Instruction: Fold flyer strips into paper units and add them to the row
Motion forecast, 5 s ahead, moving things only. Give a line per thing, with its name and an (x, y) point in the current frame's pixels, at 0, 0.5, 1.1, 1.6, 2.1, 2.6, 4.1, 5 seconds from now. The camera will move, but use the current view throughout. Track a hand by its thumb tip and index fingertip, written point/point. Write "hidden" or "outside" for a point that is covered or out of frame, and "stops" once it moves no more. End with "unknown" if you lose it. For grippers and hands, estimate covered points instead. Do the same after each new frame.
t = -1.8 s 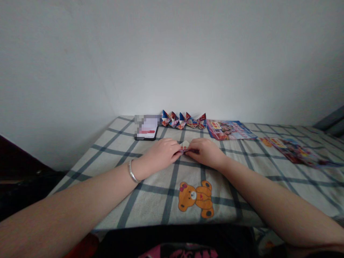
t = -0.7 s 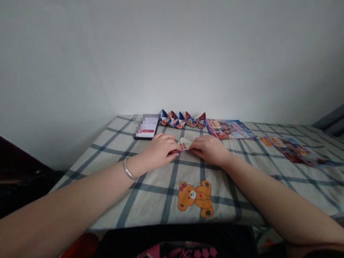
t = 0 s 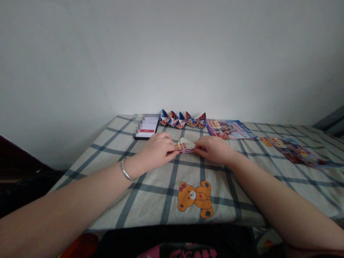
left hand: (178, 153)/(175, 154) (176, 149)/(172, 149) (176, 148)/(171, 149) (176, 148)/(180, 144) (177, 153)/(187, 153) (178, 153)/(185, 152) (169, 154)/(175, 157) (170, 155)/(173, 158)
right hand: (195, 150)/(197, 152) (190, 145)/(193, 145) (189, 145)/(193, 144) (189, 145)/(192, 144) (190, 144)/(192, 144) (190, 149)/(187, 149) (205, 145)/(201, 148) (198, 147)/(195, 147)

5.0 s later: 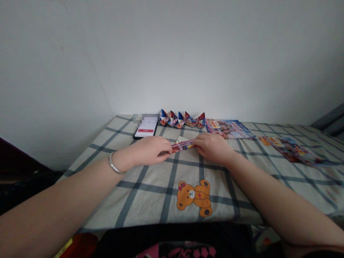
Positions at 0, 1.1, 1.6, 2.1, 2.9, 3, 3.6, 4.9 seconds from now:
left hand: (169, 155)/(172, 157) (171, 154)/(172, 156) (172, 152)/(171, 156) (174, 153)/(178, 138) (174, 154)/(179, 139) (174, 152)/(180, 139) (173, 147)/(185, 139) (178, 164)/(185, 153)
right hand: (197, 147)/(194, 147) (206, 145)/(201, 147) (207, 143)/(205, 146) (196, 143)/(195, 138) (192, 149)/(190, 142) (193, 149)/(190, 142) (192, 147)/(189, 143) (191, 151)/(189, 151)

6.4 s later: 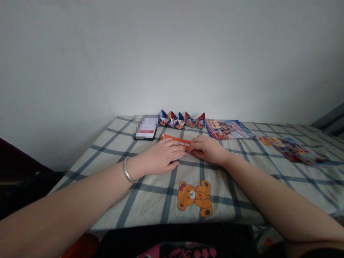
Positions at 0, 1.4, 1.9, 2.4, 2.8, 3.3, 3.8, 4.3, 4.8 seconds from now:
left hand: (178, 163)/(187, 156) (178, 163)/(186, 156) (177, 164)/(185, 157) (174, 162)/(182, 156) (175, 158)/(180, 158) (178, 156)/(182, 153) (182, 160)/(185, 144) (174, 154)/(178, 136) (177, 152)/(180, 141)
right hand: (191, 151)/(188, 153) (200, 151)/(195, 153) (202, 149)/(197, 152) (201, 149)/(197, 152) (201, 142)/(197, 142) (191, 154)/(189, 152) (191, 153)/(189, 152) (191, 152)/(190, 152) (192, 151)/(192, 151)

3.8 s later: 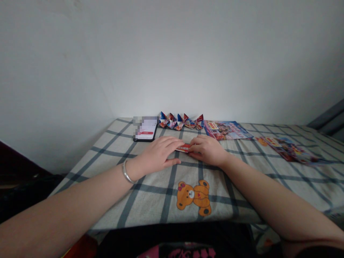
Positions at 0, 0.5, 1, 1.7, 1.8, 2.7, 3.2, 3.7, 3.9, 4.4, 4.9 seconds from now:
left hand: (181, 161)/(184, 145) (173, 155)/(177, 138) (176, 153)/(179, 142) (176, 152)/(180, 144) (176, 152)/(180, 144) (175, 153)/(181, 149) (177, 154)/(180, 151) (176, 158)/(185, 144) (175, 158)/(185, 141) (174, 149)/(177, 145) (175, 156)/(179, 156)
right hand: (189, 154)/(188, 153) (190, 153)/(189, 153) (190, 152)/(190, 152) (188, 152)/(185, 151) (188, 152)/(186, 152) (192, 147)/(195, 145) (190, 150)/(188, 147) (185, 166)/(180, 149) (186, 168)/(179, 148) (188, 159)/(179, 152) (189, 155)/(181, 156)

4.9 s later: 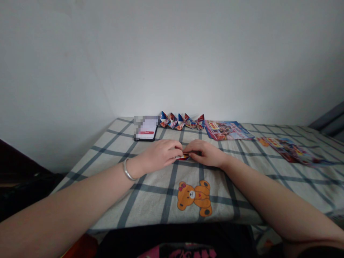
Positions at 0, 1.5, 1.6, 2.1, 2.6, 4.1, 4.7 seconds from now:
folded colorful flyer paper: (183, 155) (182, 151) (182, 151) (183, 151) (182, 150) (184, 149) (182, 144)
left hand: (176, 156)/(180, 156) (177, 160)/(179, 154) (177, 160)/(180, 154) (177, 157)/(179, 155) (175, 156)/(179, 153) (177, 154)/(178, 152) (172, 147)/(173, 146)
right hand: (190, 155)/(182, 156) (189, 150)/(188, 151) (189, 150)/(189, 150) (189, 150)/(190, 149) (189, 152)/(185, 150) (186, 153)/(184, 147) (192, 147)/(191, 148)

